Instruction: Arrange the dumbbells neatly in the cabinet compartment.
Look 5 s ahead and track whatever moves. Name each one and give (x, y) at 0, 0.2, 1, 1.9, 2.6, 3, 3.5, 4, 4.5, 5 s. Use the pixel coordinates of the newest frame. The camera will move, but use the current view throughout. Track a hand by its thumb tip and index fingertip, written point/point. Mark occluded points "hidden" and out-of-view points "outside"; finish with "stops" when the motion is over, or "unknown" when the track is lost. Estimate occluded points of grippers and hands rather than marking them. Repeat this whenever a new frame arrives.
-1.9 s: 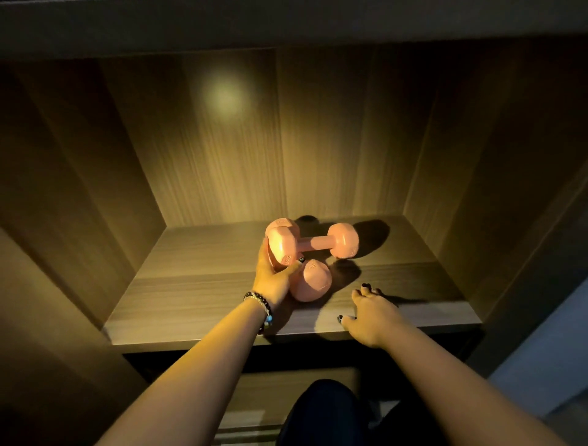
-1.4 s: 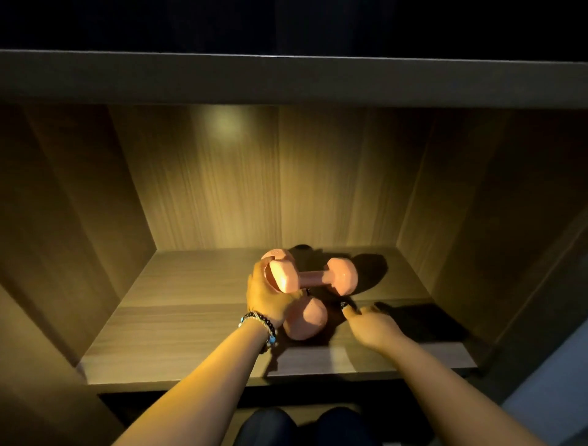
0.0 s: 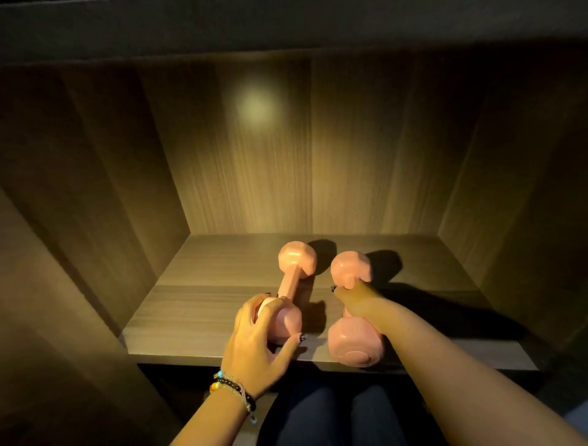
pink dumbbell: hidden (277, 288) (195, 260) (185, 241) stops
pink dumbbell: hidden (333, 306) (274, 286) (269, 273) (268, 280) (244, 262) (216, 243) (216, 241) (212, 247) (212, 247)

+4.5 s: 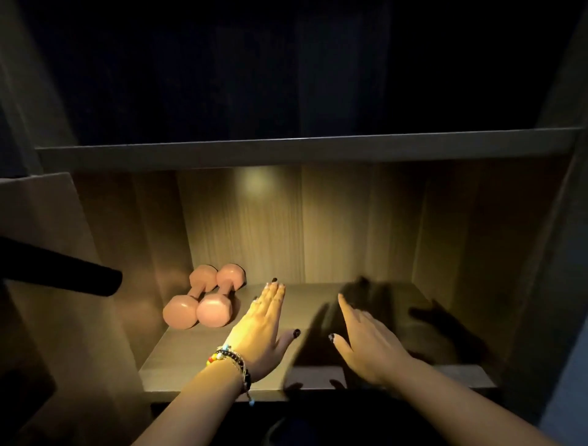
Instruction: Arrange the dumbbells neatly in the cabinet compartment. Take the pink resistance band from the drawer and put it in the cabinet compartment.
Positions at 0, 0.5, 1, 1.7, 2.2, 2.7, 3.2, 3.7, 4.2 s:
left hand: (298, 324)/(283, 278) (381, 361)/(360, 285) (528, 378)/(523, 300) outside outside outside outside outside outside
right hand: (328, 332)/(337, 289) (423, 362)/(438, 300) outside outside outside outside outside outside outside

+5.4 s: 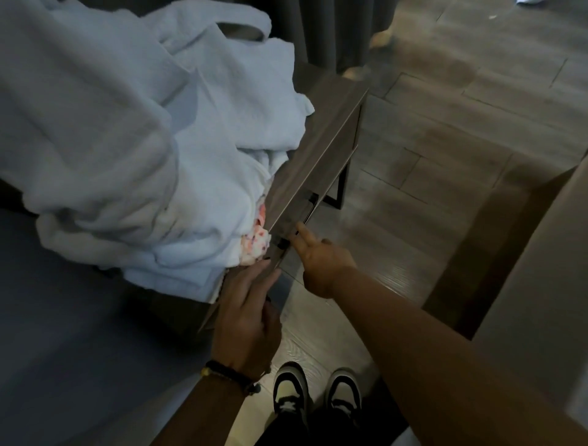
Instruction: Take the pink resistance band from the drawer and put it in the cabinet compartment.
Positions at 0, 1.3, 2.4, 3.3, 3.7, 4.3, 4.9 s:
wooden nightstand drawer: (296, 218) (340, 256) (347, 267) stops
pink resistance band: hidden (331, 280) (247, 276) (235, 256) (206, 259) hidden hidden
pink resistance band: hidden (337, 249) (337, 249) (331, 255) (310, 244) (37, 114) hidden
left hand: (267, 296)/(275, 273) (339, 297)/(333, 302) (247, 266)/(228, 226) (233, 238)/(239, 228) (198, 230)/(207, 220) unknown
right hand: (312, 272)/(286, 229) (376, 316)/(362, 297) (270, 309)/(274, 299) (344, 291)/(337, 271) (315, 244)/(309, 243) unknown

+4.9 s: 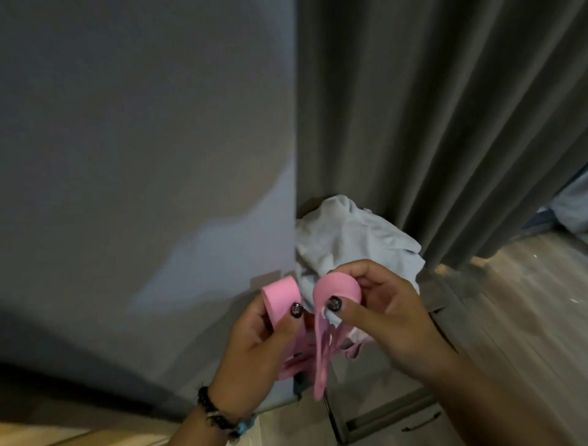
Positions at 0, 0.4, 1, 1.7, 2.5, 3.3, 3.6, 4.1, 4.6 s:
pink resistance band: (288, 326) outside outside outside outside outside outside outside outside
pink resistance band: (333, 317) (131, 355) outside outside outside outside outside outside outside
left hand: (295, 315)/(296, 291) outside/(46, 336) outside outside outside outside outside outside outside
right hand: (332, 314)/(329, 284) (80, 369)/(108, 312) outside outside outside outside outside outside outside

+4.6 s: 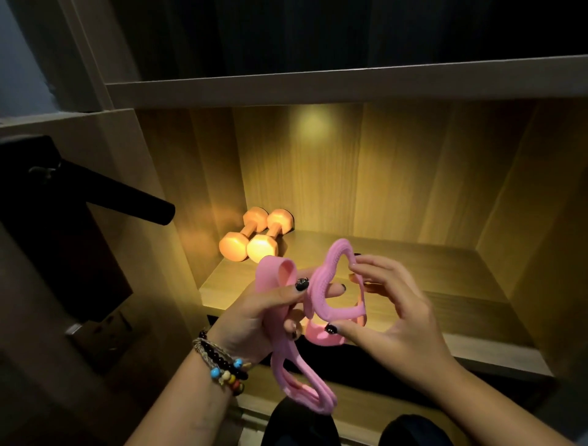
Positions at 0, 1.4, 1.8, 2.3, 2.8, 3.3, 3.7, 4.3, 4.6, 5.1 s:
pink resistance band: (283, 336) (225, 307) (216, 310) (224, 306) (224, 304) (220, 309) (240, 303) (315, 342) (373, 372) (368, 383)
pink resistance band: (334, 294) (276, 286) (239, 282) (243, 283) (241, 283) (241, 276) (247, 280) stops
left hand: (308, 296)/(333, 280) (233, 280)/(233, 284) (234, 299)/(221, 296) (239, 303)/(225, 281) (238, 304)/(229, 287) (230, 285)/(224, 280) (244, 268)/(246, 267) (291, 298)/(263, 297) (325, 345)/(328, 335) (375, 397)/(368, 347)
right hand: (332, 324)/(348, 264) (266, 291)/(260, 266) (240, 282)/(231, 266) (248, 293)/(237, 263) (260, 290)/(246, 280) (258, 284)/(247, 263) (262, 317)/(253, 292) (340, 327)/(348, 310) (353, 319)/(360, 314) (363, 324)/(357, 325)

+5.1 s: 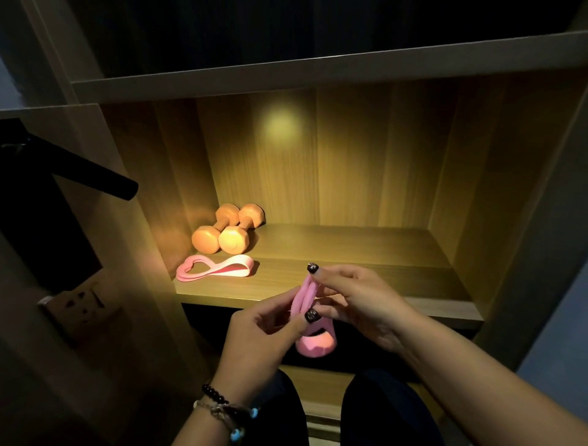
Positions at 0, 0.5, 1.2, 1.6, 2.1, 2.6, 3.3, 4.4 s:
pink resistance band: (311, 317) (298, 288) (237, 252) (217, 249) (212, 258) (211, 257) (214, 254) (205, 262)
left hand: (311, 321)/(309, 287) (282, 286)/(282, 262) (205, 261)/(211, 252) (180, 255)/(175, 259) (195, 268)/(169, 263) (207, 273)/(188, 260) (203, 272)/(187, 257) (306, 278)/(288, 233)
right hand: (307, 272)/(305, 278) (305, 300)/(301, 290) (255, 270)/(251, 255) (231, 255)/(228, 242) (231, 272)/(230, 260) (228, 260)/(230, 247) (232, 273)/(235, 233) (345, 305)/(351, 247)

